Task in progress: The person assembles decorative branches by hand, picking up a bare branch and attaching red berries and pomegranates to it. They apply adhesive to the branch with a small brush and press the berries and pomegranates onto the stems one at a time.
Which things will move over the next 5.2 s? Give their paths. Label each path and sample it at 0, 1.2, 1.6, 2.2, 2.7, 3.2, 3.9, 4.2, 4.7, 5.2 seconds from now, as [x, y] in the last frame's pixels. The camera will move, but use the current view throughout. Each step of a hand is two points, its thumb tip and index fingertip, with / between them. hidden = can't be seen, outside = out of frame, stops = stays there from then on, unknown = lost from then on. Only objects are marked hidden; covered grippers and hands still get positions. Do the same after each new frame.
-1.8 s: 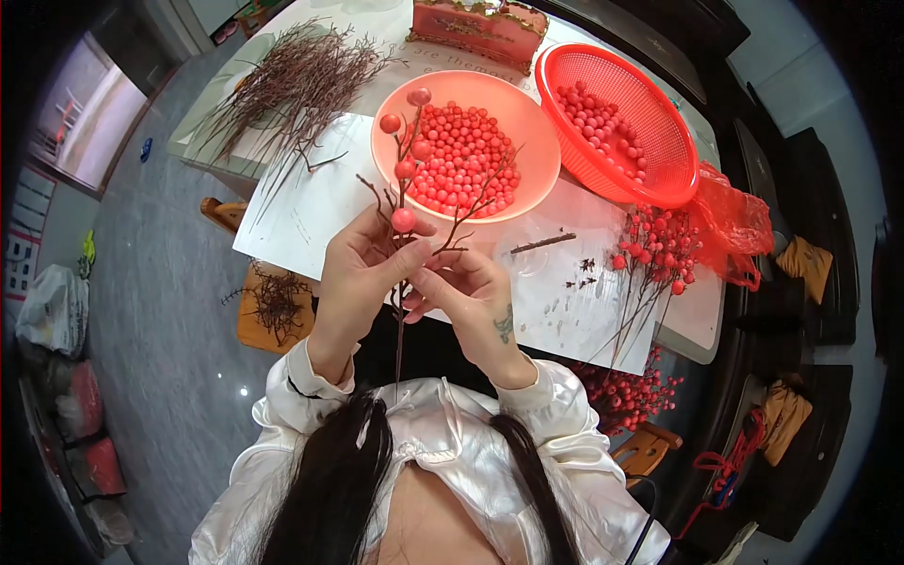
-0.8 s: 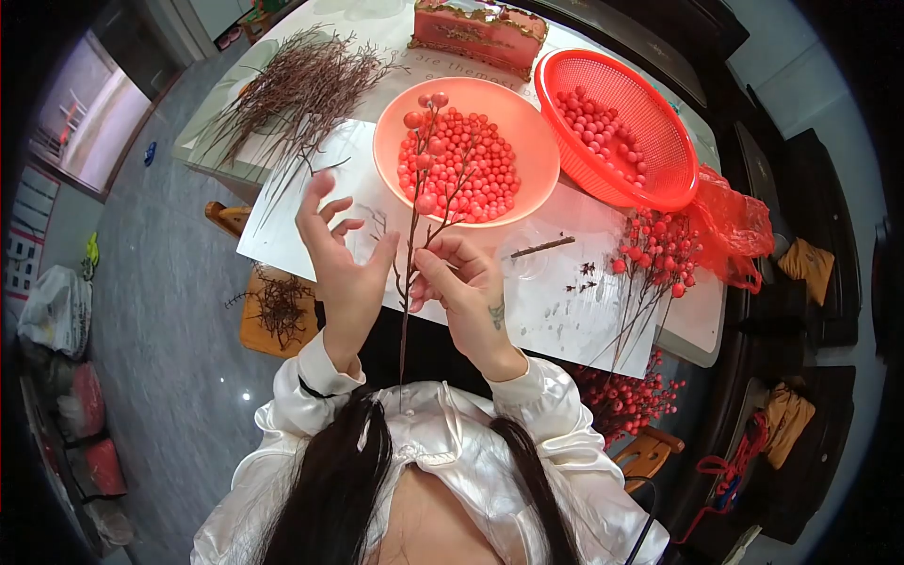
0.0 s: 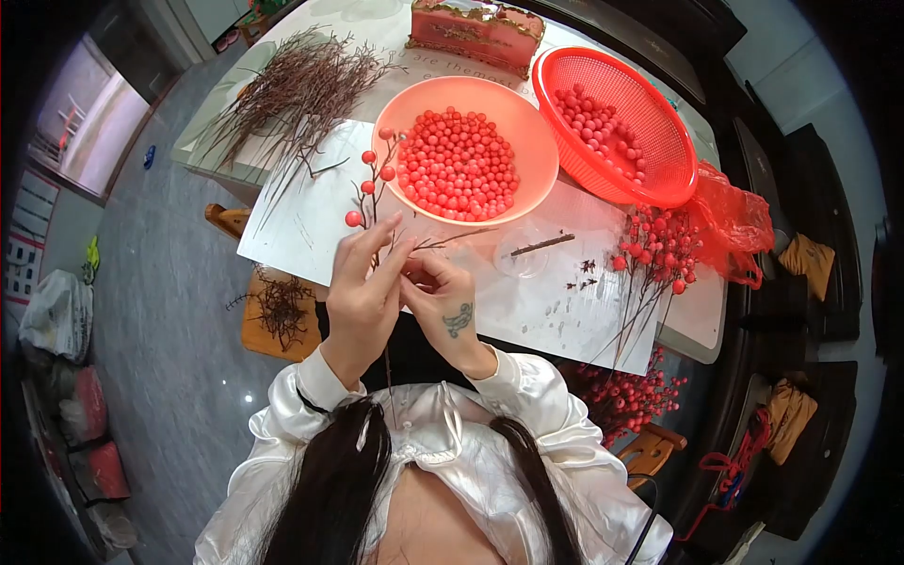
brown artificial branch: [379, 254] [423, 249] [416, 247] [428, 247] [436, 247] [432, 245] [393, 230] [387, 223] [405, 221] [433, 243]
small glue brush: [542, 244] [551, 247] [542, 250] [580, 253] [581, 259] [576, 255] [539, 245] stops
left hand: [399, 267]/[405, 232] [487, 238]/[486, 232] [479, 237]/[480, 227] [499, 233]/[498, 224] [504, 233]/[501, 228] [499, 229]/[496, 225] [456, 206]/[453, 198] [445, 204]/[444, 199] [450, 199]/[448, 195] [489, 227]/[487, 224]
right hand: [398, 272]/[394, 263] [555, 245]/[559, 239] [542, 252]/[547, 245] [618, 266]/[612, 259] [634, 278]/[626, 269] [619, 269]/[612, 263] [582, 186]/[597, 164] [504, 147]/[501, 148] [499, 148]/[496, 140] [552, 228]/[525, 221]

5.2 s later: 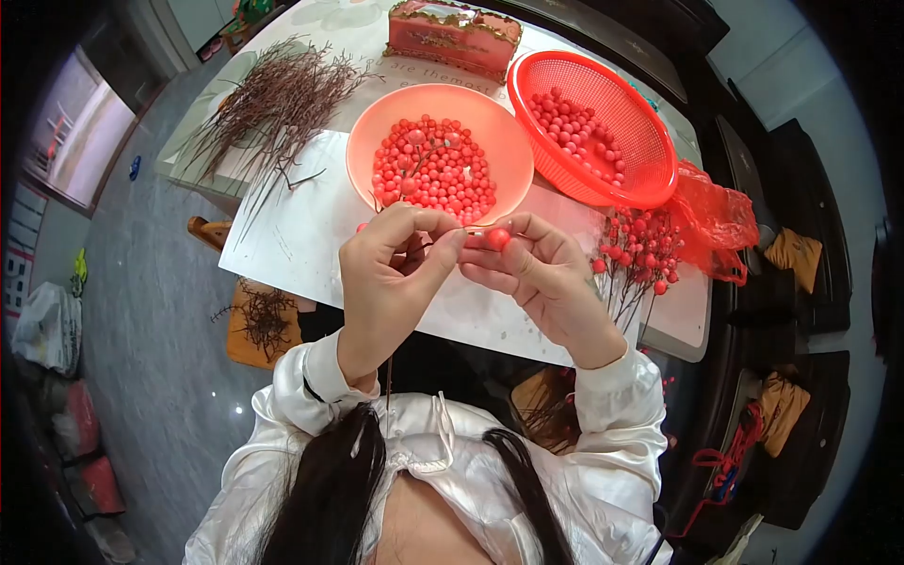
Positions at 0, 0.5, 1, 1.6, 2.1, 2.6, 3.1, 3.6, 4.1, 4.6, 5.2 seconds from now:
brown artificial branch: [400, 254] [395, 261] [390, 261] [404, 275] [380, 252] [399, 250] [412, 255] [419, 257] [426, 260] [428, 262] [422, 254]
small glue brush: [513, 252] [513, 252] [513, 252] [513, 252] [513, 252] [514, 255] [542, 258] [511, 260] [554, 261] [543, 264] [522, 252]
small red berry: [497, 239] [494, 249] [486, 250] [486, 240] [427, 199] [460, 199] [490, 207] [496, 209] [502, 215] [504, 216] [477, 214]
left hand: [455, 236]/[453, 234] [460, 245]/[460, 239] [459, 248]/[457, 240] [418, 274]/[441, 264] [411, 260]/[414, 253] [437, 244]/[437, 239] [464, 251]/[459, 245] [468, 248]/[464, 242] [473, 252]/[470, 249] [475, 250]/[469, 246] [461, 244]/[458, 241]
right hand: [518, 235]/[492, 230] [513, 245]/[486, 240] [502, 246]/[474, 239] [501, 239]/[474, 227] [557, 243]/[583, 211] [514, 256]/[516, 247] [566, 258]/[562, 251] [513, 264]/[515, 256] [601, 269]/[591, 264] [588, 272]/[579, 266] [544, 253]/[542, 248]

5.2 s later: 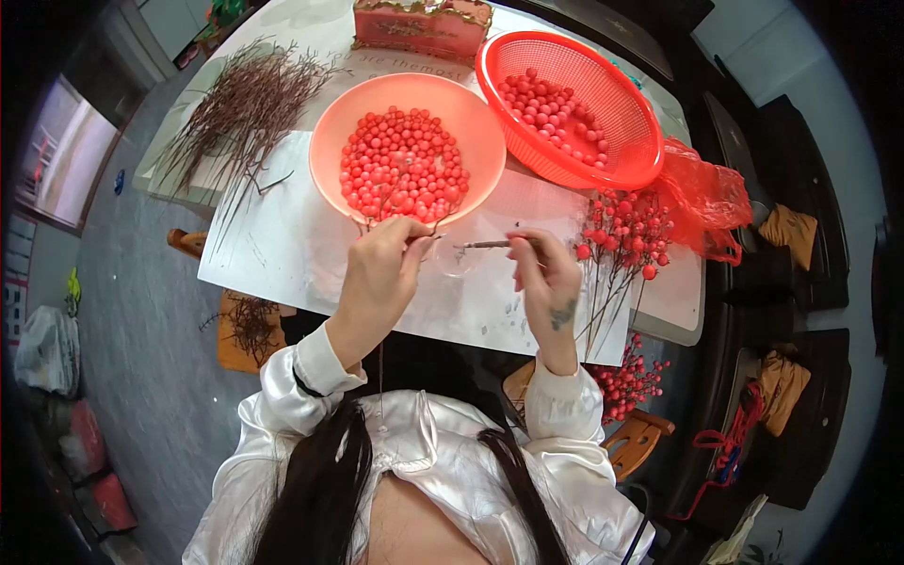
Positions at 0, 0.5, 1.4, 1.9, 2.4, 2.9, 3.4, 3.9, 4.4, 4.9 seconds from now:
brown artificial branch: [386, 254] [356, 247] [329, 251] [355, 276] [356, 283] [359, 281] [356, 282] stops
small red berry: [441, 208] [414, 194] [384, 183] [442, 220] [457, 236] stops
left hand: [425, 242]/[422, 239] [391, 242]/[393, 240] [364, 243]/[370, 235] [401, 282]/[403, 278] [403, 290]/[403, 284] [410, 287]/[405, 280] [407, 285]/[401, 279] [406, 281]/[396, 277] stops
right hand: [517, 245]/[515, 239] [526, 229]/[544, 195] [591, 112]/[591, 108] [457, 275]/[443, 255] [463, 277]/[433, 259] [466, 281]/[435, 260] [459, 282]/[432, 260] [456, 280]/[429, 259] [454, 279]/[428, 258] [446, 280]/[424, 257]

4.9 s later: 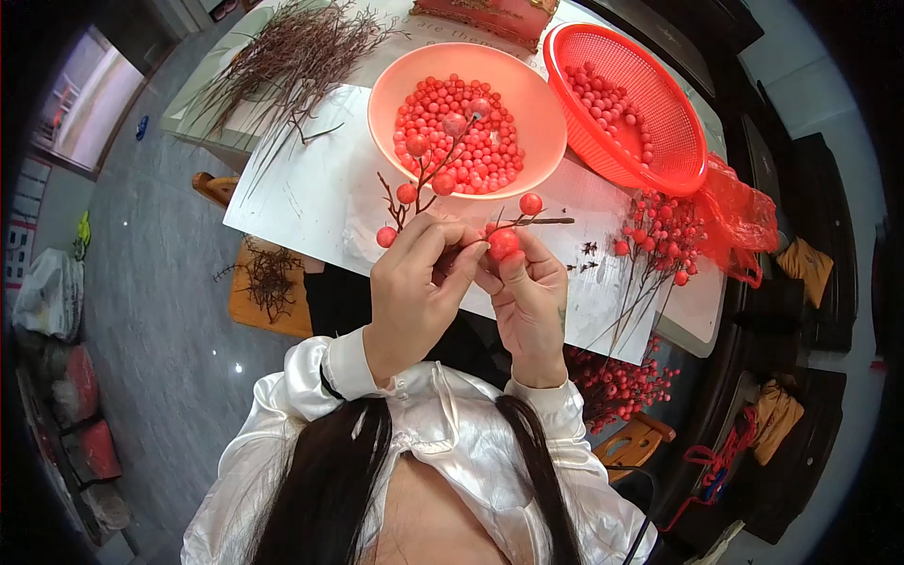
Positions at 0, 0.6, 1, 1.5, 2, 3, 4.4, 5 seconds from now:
brown artificial branch: [418, 240] [409, 234] [404, 222] [408, 224] [409, 222] [408, 232] [412, 243] [445, 274]
small glue brush: [542, 220] [542, 220] [542, 220] [542, 220] [542, 220] [545, 221] [553, 236] [558, 239]
small red berry: [531, 205] [489, 174] [469, 157] [488, 171] [472, 156] [476, 182] [491, 198] [549, 285]
red artificial pomegranate: [504, 244] [481, 226] [474, 208] [477, 213] [466, 203] [465, 226] [475, 241] [509, 316]
left hand: [477, 247]/[466, 240] [449, 230]/[454, 227] [445, 221]/[452, 206] [447, 218]/[463, 192] [438, 217]/[454, 191] [462, 232]/[467, 212] [475, 257]/[475, 224] [498, 331]/[509, 294]
right hand: [520, 251]/[495, 226] [608, 268]/[610, 262] [609, 248]/[608, 240] [638, 239]/[637, 229] [594, 246]/[598, 242] [551, 225]/[569, 212] [572, 248]/[571, 237] [562, 212]/[563, 200]

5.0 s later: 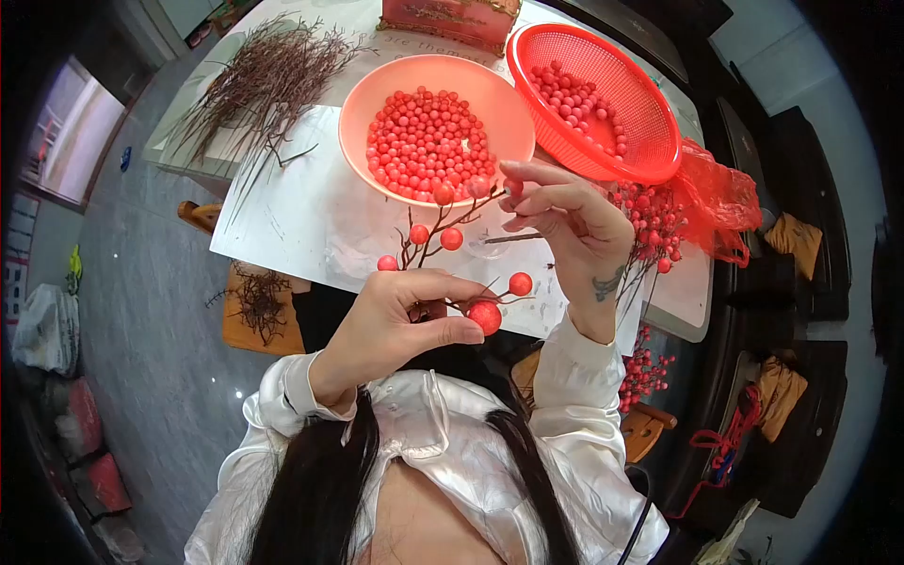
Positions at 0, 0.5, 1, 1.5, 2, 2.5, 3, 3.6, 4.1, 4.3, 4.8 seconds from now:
brown artificial branch: [417, 282] [415, 287] [419, 290] [400, 277] [398, 262] [389, 261] [389, 262] [371, 238] [377, 236] [398, 238] [380, 220]
small red berry: [520, 284] [521, 296] [527, 302] [495, 247] [481, 231] [487, 247] [495, 255] [430, 145] [392, 107] [421, 261] [444, 106]
red artificial pomegranate: [483, 318] [483, 329] [487, 333] [471, 291] [463, 278] [459, 279] [463, 277] [412, 198] [354, 167] [365, 263] [383, 139]
tiny dark pomegranate calyx: [510, 191] [513, 197] [517, 203] [600, 210] [496, 286] [481, 284] [481, 279] [405, 206] [343, 151] [353, 143] [377, 122]
left hand: [473, 333]/[481, 297] [477, 345]/[486, 308] [480, 349]/[491, 311] [465, 308]/[472, 265] [458, 298]/[463, 250] [454, 298]/[457, 258] [457, 292]/[458, 259] [430, 242]/[436, 205] [409, 225]/[389, 166] [399, 229]/[410, 222] [380, 204]/[389, 192]
right hand: [524, 211]/[523, 200] [527, 210]/[524, 201] [533, 213]/[531, 203] [592, 219]/[597, 208] [503, 289]/[500, 278] [490, 284]/[484, 274] [482, 282]/[497, 268] [442, 286]/[437, 258] [392, 290]/[381, 288] [392, 276]/[382, 275] [534, 249]/[551, 228]

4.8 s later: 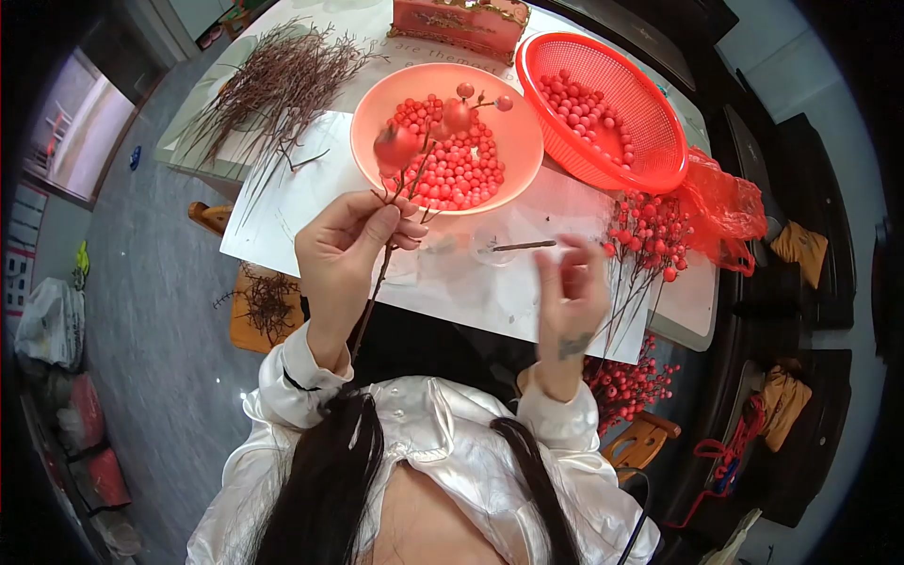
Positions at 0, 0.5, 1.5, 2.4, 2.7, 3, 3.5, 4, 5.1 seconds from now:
brown artificial branch: [391, 226] [405, 224] [455, 236] [445, 237] [443, 235] [440, 235] [386, 199] [376, 200] [367, 209]
small glue brush: [523, 246] [525, 243] [580, 249] [563, 252] [565, 262] [561, 251] [523, 241] [514, 242] [514, 242]
small red berry: [455, 116] [517, 148] [573, 191] [560, 208] [559, 206] [559, 210] [498, 126] [481, 127] [476, 151]
red artificial pomegranate: [395, 147] [463, 153] [530, 178] [545, 204] [543, 199] [542, 202] [456, 127] [439, 129] [443, 148]
tiny dark pomegranate calyx: [390, 130] [470, 139] [541, 166] [559, 197] [556, 194] [555, 196] [471, 113] [452, 114] [454, 136]
left hand: [392, 211]/[401, 199] [413, 214]/[418, 195] [484, 223]/[480, 225] [482, 234]/[485, 217] [480, 233]/[480, 217] [478, 234]/[479, 216] [397, 195]/[402, 176] [386, 197]/[388, 178] [388, 203]/[390, 191]
right hand: [541, 257]/[558, 236] [523, 243]/[523, 238] [634, 281]/[618, 267] [615, 285]/[600, 271] [620, 289]/[606, 275] [614, 283]/[601, 269] [534, 240]/[534, 233] [563, 211]/[589, 181] [533, 124]/[532, 114]

